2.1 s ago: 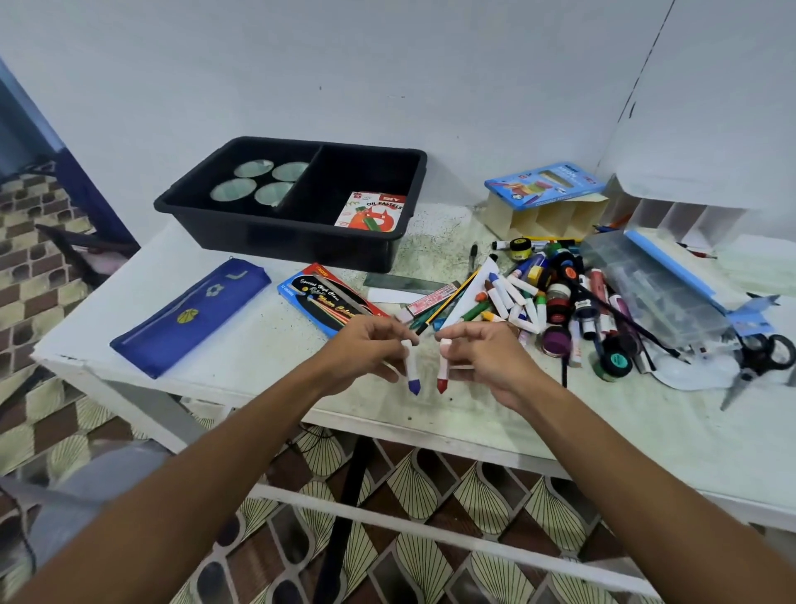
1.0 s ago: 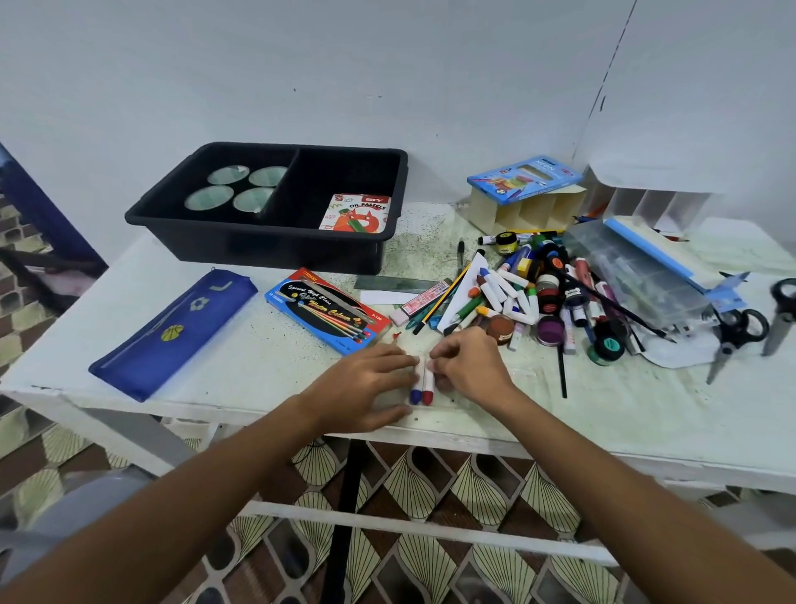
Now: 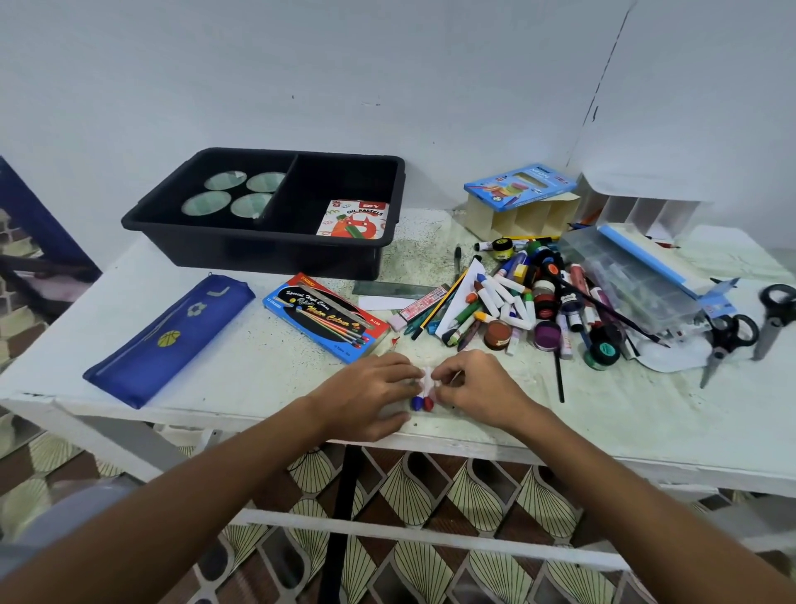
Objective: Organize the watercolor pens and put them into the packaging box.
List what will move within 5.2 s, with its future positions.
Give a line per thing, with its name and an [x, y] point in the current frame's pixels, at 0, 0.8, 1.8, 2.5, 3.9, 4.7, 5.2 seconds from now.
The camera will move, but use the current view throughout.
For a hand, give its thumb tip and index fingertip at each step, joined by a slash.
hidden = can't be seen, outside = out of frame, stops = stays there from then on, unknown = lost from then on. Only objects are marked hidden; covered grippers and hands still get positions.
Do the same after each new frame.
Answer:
amber-tipped watercolor pen: hidden hidden hidden [468, 275] [438, 394] stops
yellow-tipped watercolor pen: hidden hidden hidden [524, 291] [452, 390] [448, 399] [448, 396]
left hand: [411, 411]/[419, 385] [412, 414]/[417, 393] [485, 314]/[492, 308] [451, 290]/[451, 270] [440, 365]/[440, 361] [431, 427]/[437, 397] [433, 424]/[439, 394]
right hand: [433, 389]/[432, 375] [423, 390]/[424, 374] [520, 320]/[529, 317] [544, 281]/[539, 274] [455, 362]/[450, 366] [452, 382]/[451, 381] [451, 379]/[449, 379]

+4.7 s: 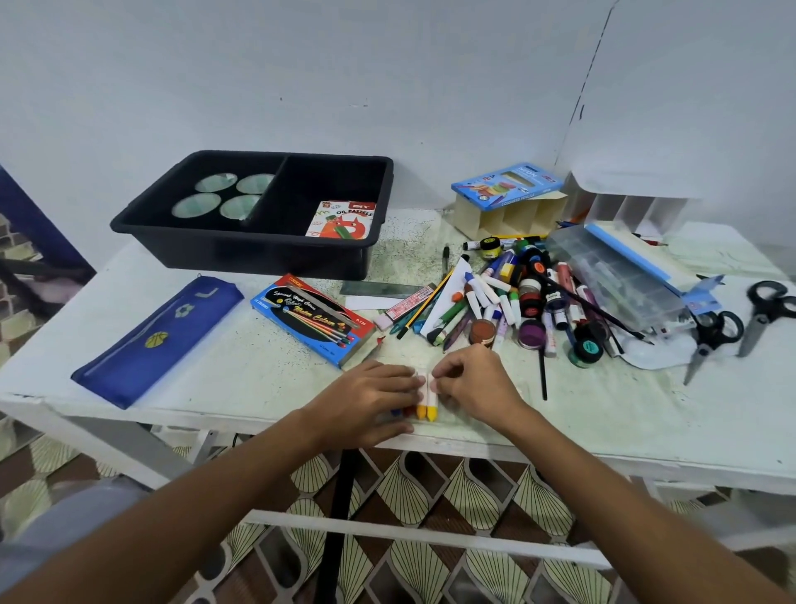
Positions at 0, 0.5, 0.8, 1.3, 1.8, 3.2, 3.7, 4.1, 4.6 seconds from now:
brown-tipped watercolor pen: hidden hidden hidden hidden [462, 292] [438, 399] [438, 401] [438, 396] [435, 404]
white watercolor pen: hidden hidden hidden hidden [482, 280] [451, 401] [450, 402] [450, 398] [448, 404]
left hand: [413, 426]/[421, 395] [415, 423]/[422, 393] [431, 341]/[432, 330] [468, 311]/[476, 303] [464, 287]/[466, 277] [449, 401]/[448, 380] [436, 426]/[440, 399] [441, 422]/[442, 394] [473, 299]/[472, 288]
right hand: [436, 381]/[435, 380] [434, 378]/[432, 378] [490, 330]/[481, 330] [492, 294]/[499, 283] [502, 283]/[501, 279] [455, 377]/[458, 377] [457, 391]/[463, 381] [457, 385]/[464, 380] [517, 301]/[514, 291]

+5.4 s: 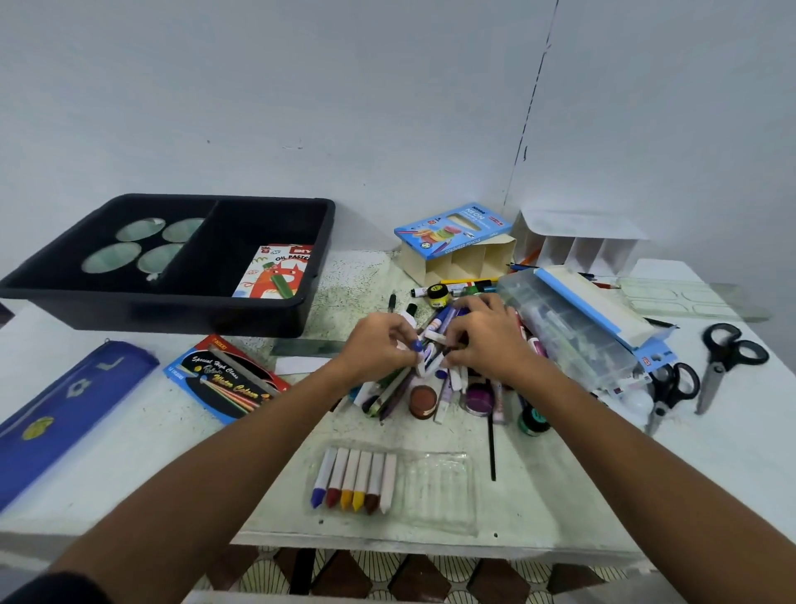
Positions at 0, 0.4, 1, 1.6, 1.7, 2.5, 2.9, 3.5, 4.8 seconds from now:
blue-tipped watercolor pen: [405, 345] [401, 363] [382, 483] [400, 494] [399, 492] [402, 483] [401, 477] stops
black-tipped watercolor pen: [437, 338] [435, 343] [425, 450] [418, 484] [415, 491] [414, 486] [413, 478] stops
left hand: [415, 358]/[413, 348] [395, 359]/[391, 349] [384, 478]/[384, 476] [403, 524]/[402, 488] [394, 525]/[401, 487] [379, 515]/[400, 484] [375, 512]/[398, 478] [372, 511]/[399, 466] [433, 329]/[431, 324]
right hand: [442, 362]/[450, 353] [441, 354]/[449, 341] [431, 459]/[440, 450] [406, 512]/[415, 482] [410, 506]/[411, 482] [421, 501]/[417, 479] [416, 512]/[417, 471] [416, 507]/[411, 470] [447, 382]/[440, 346]

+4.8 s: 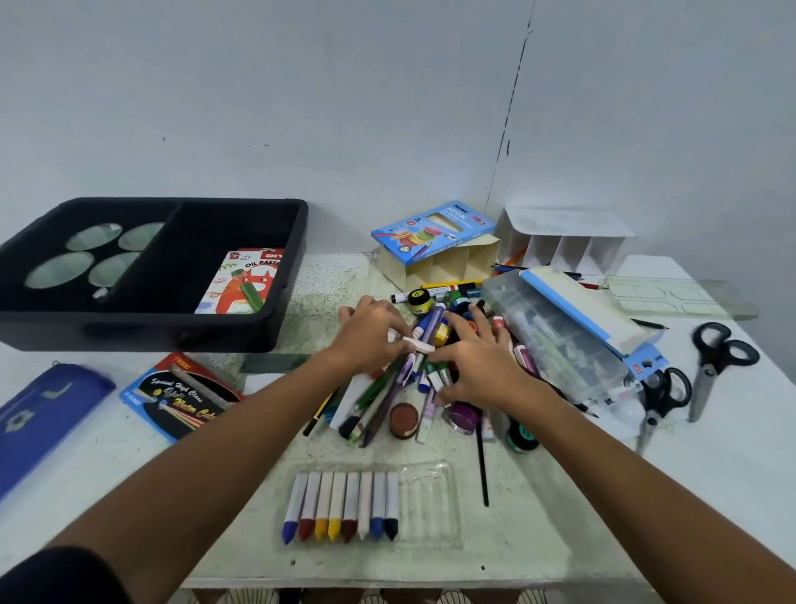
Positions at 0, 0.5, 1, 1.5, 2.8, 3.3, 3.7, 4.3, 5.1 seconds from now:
ochre-tipped watercolor pen: [417, 345] [403, 342] [405, 486] [408, 505] stops
dark green-tipped watercolor pen: [435, 379] [446, 353] [432, 470] [427, 507] [421, 503] stops
orange-tipped watercolor pen: hidden hidden hidden hidden hidden hidden hidden [373, 346] [408, 476]
light green-tipped watercolor pen: hidden hidden hidden hidden hidden hidden hidden [436, 366] [467, 422]
left hand: [415, 339]/[412, 334] [395, 335]/[394, 332] [407, 474]/[397, 462] [403, 517]/[405, 490] [388, 475]/[392, 455] [391, 375]/[398, 338] [388, 384]/[409, 339] [367, 385]/[381, 361] [422, 447]/[423, 434]
right hand: [430, 397]/[422, 357] [441, 353]/[441, 339] [425, 497]/[426, 479] [416, 541]/[409, 502] [440, 453]/[425, 446] [428, 379]/[435, 361] [429, 372]/[437, 369] [443, 356]/[438, 337] [460, 433]/[447, 399]

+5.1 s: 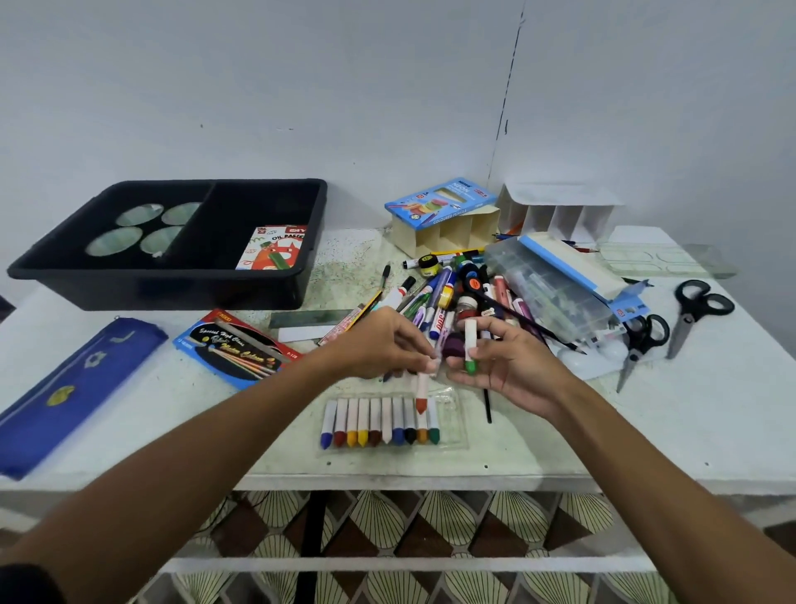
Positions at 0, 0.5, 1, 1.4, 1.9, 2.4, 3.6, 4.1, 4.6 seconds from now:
blue-tipped watercolor pen: [328, 423] [328, 423] [328, 423] [328, 423] [328, 423] [328, 423] [328, 423] [328, 423] [316, 387]
red-tipped watercolor pen: [341, 423] [341, 423] [341, 423] [341, 423] [341, 423] [341, 423] [341, 423] [341, 423] [329, 388]
amber-tipped watercolor pen: [352, 422] [352, 422] [352, 422] [352, 422] [352, 422] [352, 422] [352, 422] [352, 422] [346, 388]
yellow-tipped watercolor pen: [363, 422] [363, 422] [363, 422] [363, 422] [363, 422] [363, 422] [363, 422] [363, 422] [359, 390]
brown-tipped watercolor pen: [374, 422] [374, 422] [374, 422] [374, 422] [374, 422] [374, 422] [374, 422] [374, 422] [370, 392]
white watercolor pen: [387, 421] [387, 421] [387, 421] [387, 421] [387, 421] [387, 421] [387, 421] [387, 421] [382, 395]
blue-tipped watercolor pen: [398, 421] [398, 421] [398, 421] [398, 421] [398, 421] [398, 421] [398, 421] [398, 421] [393, 401]
orange-tipped watercolor pen: [422, 391] [442, 416] [445, 423] [445, 421] [443, 421] [443, 421] hidden hidden hidden
light green-tipped watercolor pen: [470, 347] [460, 400] [457, 417] [454, 417] [455, 421] [453, 420] hidden hidden hidden
clear plastic pen tray: [392, 421] [392, 421] [392, 421] [392, 421] [392, 421] [392, 421] [392, 421] [387, 420] [376, 394]
red and blue watercolor packaging box: [239, 350] [239, 350] [239, 350] [239, 350] [239, 350] [239, 350] [245, 364] [223, 411] [228, 425]
left hand: [433, 367]/[433, 359] [451, 395]/[441, 388] [433, 454]/[443, 420] [429, 453]/[440, 420] [419, 452]/[442, 409] [389, 453]/[407, 405] [253, 397]/[276, 352] [262, 443]/[281, 371] [273, 457]/[285, 381]
right hand: [465, 356]/[454, 330] [462, 391]/[460, 377] [455, 399]/[451, 394] [458, 400]/[456, 394] [443, 404]/[439, 390] [445, 438]/[440, 406] [390, 449]/[371, 411] [393, 445]/[372, 412] [379, 421]/[368, 386]

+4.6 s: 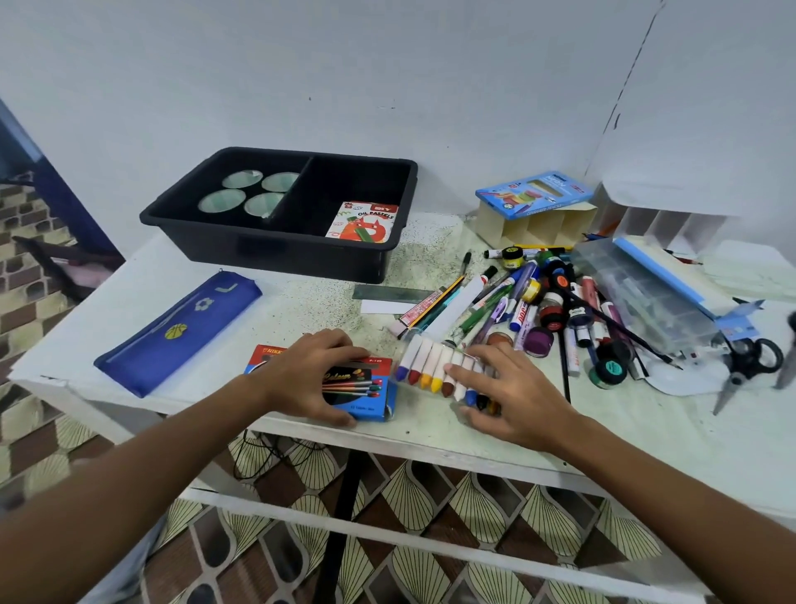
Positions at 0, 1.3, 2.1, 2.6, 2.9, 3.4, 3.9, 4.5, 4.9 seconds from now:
blue-tipped watercolor pen: [407, 359] [401, 375] hidden hidden hidden hidden hidden hidden hidden
red-tipped watercolor pen: [419, 361] [414, 379] hidden hidden hidden hidden hidden hidden hidden
amber-tipped watercolor pen: [430, 365] [425, 382] hidden hidden hidden hidden hidden hidden hidden
yellow-tipped watercolor pen: [442, 369] [435, 385] hidden hidden hidden hidden hidden hidden hidden
brown-tipped watercolor pen: [453, 372] [447, 389] [412, 408] hidden hidden hidden hidden hidden hidden
white watercolor pen: [464, 377] [458, 393] [423, 408] hidden hidden hidden hidden hidden hidden
blue-tipped watercolor pen: [474, 385] [468, 399] [433, 413] [408, 412] hidden hidden hidden hidden hidden
black-tipped watercolor pen: [483, 400] [478, 413] [441, 412] [419, 411] [410, 405] hidden hidden hidden hidden
ochre-tipped watercolor pen: [491, 406] [488, 418] [451, 415] [429, 413] [423, 406] hidden hidden hidden hidden
orange-tipped watercolor pen: hidden hidden hidden hidden [445, 411] [414, 403] hidden hidden hidden
light green-tipped watercolor pen: hidden hidden hidden hidden [456, 413] [425, 404] hidden hidden hidden
clear plastic pen tray: [456, 375] [451, 390] [424, 407] [423, 407] [430, 409] [418, 405] [414, 403] hidden hidden
red and blue watercolor packaging box: [318, 381] [311, 385] [333, 395] [332, 397] [330, 396] [334, 396] [338, 396] [338, 395] [350, 364]
left hand: [359, 417]/[369, 350] [355, 417]/[360, 346] [373, 429]/[380, 360] [376, 426]/[382, 360] [373, 427]/[379, 361] [379, 426]/[386, 362] [381, 427]/[387, 360] [382, 430]/[386, 361] [395, 386]/[375, 310]
right hand: [460, 401]/[451, 366] [454, 415]/[445, 381] [427, 433]/[412, 396] [430, 426]/[415, 392] [447, 431]/[449, 382] [433, 426]/[445, 374] [412, 424]/[420, 374] [411, 405]/[411, 371] [404, 353]/[420, 306]

